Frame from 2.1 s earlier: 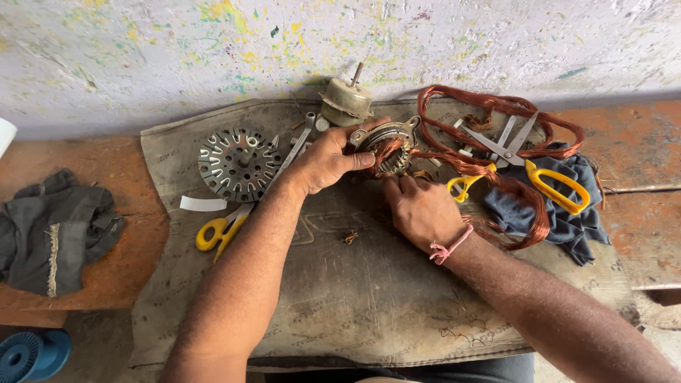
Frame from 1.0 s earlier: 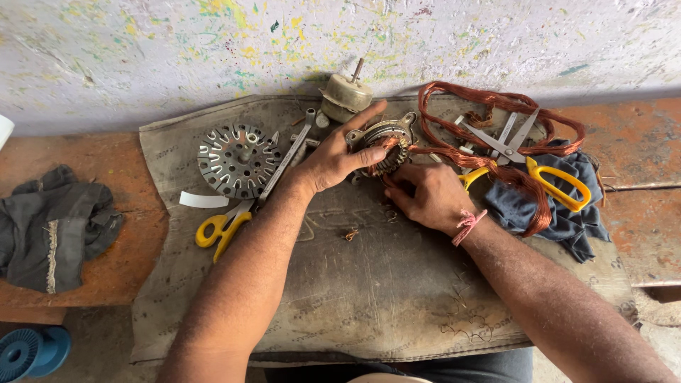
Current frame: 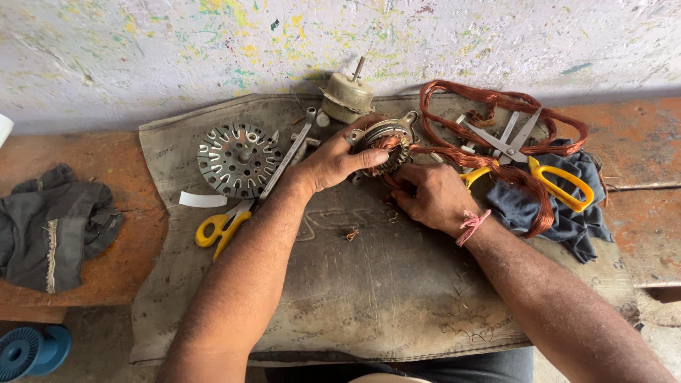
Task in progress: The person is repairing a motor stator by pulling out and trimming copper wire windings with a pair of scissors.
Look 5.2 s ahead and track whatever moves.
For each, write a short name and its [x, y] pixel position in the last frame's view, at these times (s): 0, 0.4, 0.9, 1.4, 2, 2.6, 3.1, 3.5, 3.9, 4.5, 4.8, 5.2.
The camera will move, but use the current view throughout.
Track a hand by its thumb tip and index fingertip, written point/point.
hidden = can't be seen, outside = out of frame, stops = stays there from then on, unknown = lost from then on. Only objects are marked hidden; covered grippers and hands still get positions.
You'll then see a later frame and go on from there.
left hand: [385, 156]/[387, 117] [386, 161]/[391, 123] [385, 158]/[389, 126] [385, 158]/[392, 129] [385, 159]/[395, 135] stops
right hand: [397, 195]/[397, 180] [396, 196]/[397, 184] [393, 179]/[391, 165] [391, 183]/[390, 167] [392, 186]/[384, 167] [392, 185]/[386, 168] [384, 183]/[390, 170] [382, 176]/[388, 165] [387, 177]/[387, 163] [386, 176]/[386, 159] [387, 178]/[387, 160] [395, 176]/[404, 175]

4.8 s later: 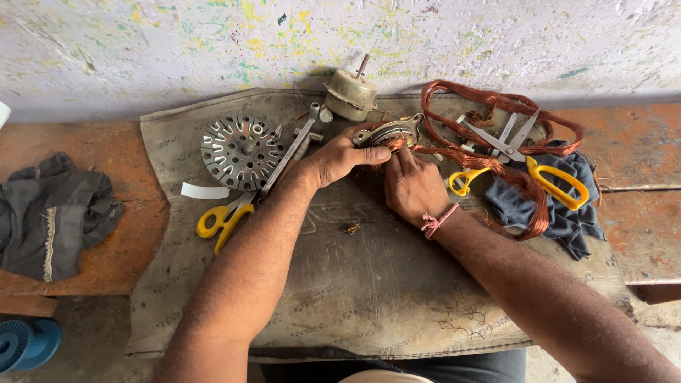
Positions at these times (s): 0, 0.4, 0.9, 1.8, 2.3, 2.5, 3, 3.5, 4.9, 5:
metal motor stator: [388, 137] [389, 139] [393, 142] [405, 139] [411, 131] [413, 133] [411, 129] stops
trailing copper winding bundle: [493, 167] [493, 167] [459, 213] [505, 188] [509, 186] [504, 185] stops
left hand: [390, 154]/[398, 133] [389, 149]/[396, 133] [397, 147]/[398, 139] [416, 116]/[408, 130] [413, 141]/[405, 133] [409, 143]/[408, 137] [408, 135]/[409, 117] stops
right hand: [390, 175]/[390, 158] [399, 173]/[408, 173] [486, 108]/[488, 113] [425, 183]/[419, 169] [426, 180]/[422, 166] [417, 184]/[412, 168] [421, 180]/[417, 165] [424, 177]/[418, 163] [416, 175]/[415, 165] [419, 179]/[413, 169]

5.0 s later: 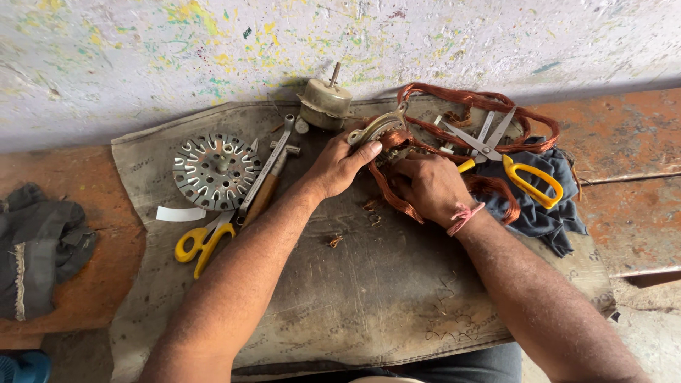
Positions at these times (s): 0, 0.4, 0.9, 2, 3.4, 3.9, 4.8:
trailing copper winding bundle: [479, 185] [495, 187] [485, 183] [487, 178] stops
left hand: [380, 144]/[383, 124] [377, 142]/[384, 122] [377, 142]/[381, 131] [376, 141]/[378, 150] [375, 141]/[379, 147] [379, 145]/[379, 147] [381, 145]/[385, 146]
right hand: [399, 184]/[393, 174] [416, 148]/[413, 147] [401, 160]/[405, 154] [394, 168]/[394, 149] [398, 166]/[394, 151] [393, 168]/[389, 150] [397, 161]/[399, 151]

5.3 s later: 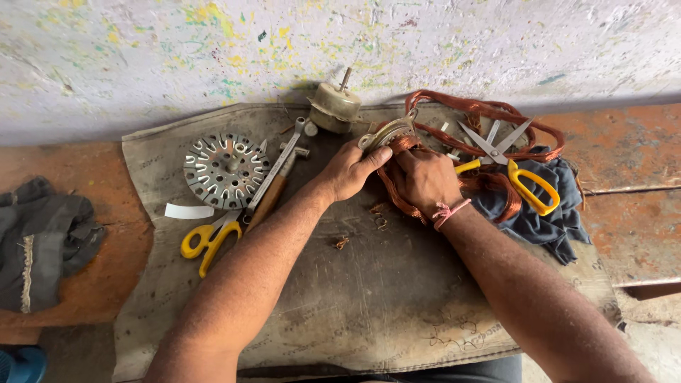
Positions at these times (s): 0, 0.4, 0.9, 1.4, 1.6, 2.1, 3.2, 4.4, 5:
trailing copper winding bundle: [485, 182] [483, 182] [482, 182] [485, 183] [486, 184] [446, 212] [482, 185] stops
right hand: [391, 166]/[394, 150] [391, 169]/[400, 160] [390, 171]/[397, 158] [388, 173]/[401, 162] [392, 172]/[405, 164] [465, 132]/[465, 137] [397, 172]/[400, 162] [392, 159]/[398, 148] [404, 170]/[405, 164]

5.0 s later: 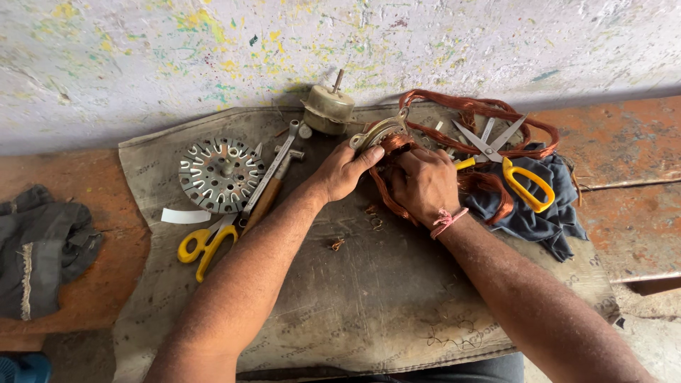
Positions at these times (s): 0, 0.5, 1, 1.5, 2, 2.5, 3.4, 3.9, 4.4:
left hand: [381, 149]/[386, 148] [383, 150]/[386, 142] [383, 151]/[388, 145] [383, 150]/[381, 139] [382, 152]/[379, 135] [383, 138]/[384, 140] [383, 140]/[387, 133] stops
right hand: [398, 170]/[399, 164] [393, 166]/[395, 155] [397, 175]/[396, 151] [390, 165]/[398, 155] [394, 165]/[397, 154] [376, 179]/[383, 176] [382, 167]/[382, 177] [391, 162]/[391, 166] [386, 162]/[379, 172]

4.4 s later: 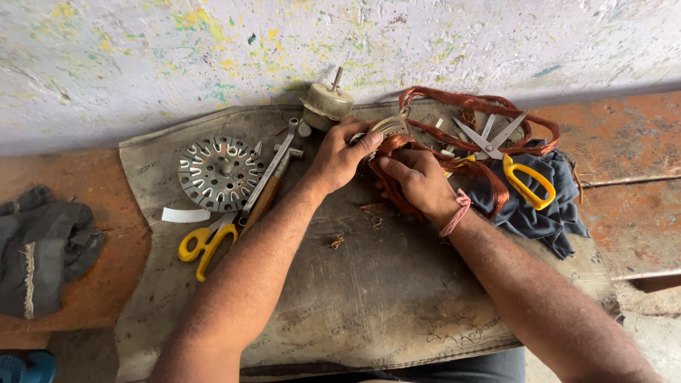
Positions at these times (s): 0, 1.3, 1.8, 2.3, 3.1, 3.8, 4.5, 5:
left hand: [379, 134]/[385, 130] [382, 137]/[385, 135] [382, 135]/[383, 130] [381, 138]/[382, 132] [374, 130]/[374, 127] [372, 128]/[376, 133] [372, 129]/[379, 133] [366, 126]/[373, 129]
right hand: [385, 160]/[378, 169] [377, 168]/[387, 153] [390, 163]/[390, 148] [394, 181]/[403, 151] [400, 175]/[382, 142] [393, 175]/[384, 155] [398, 176]/[380, 156] [395, 177]/[379, 147]

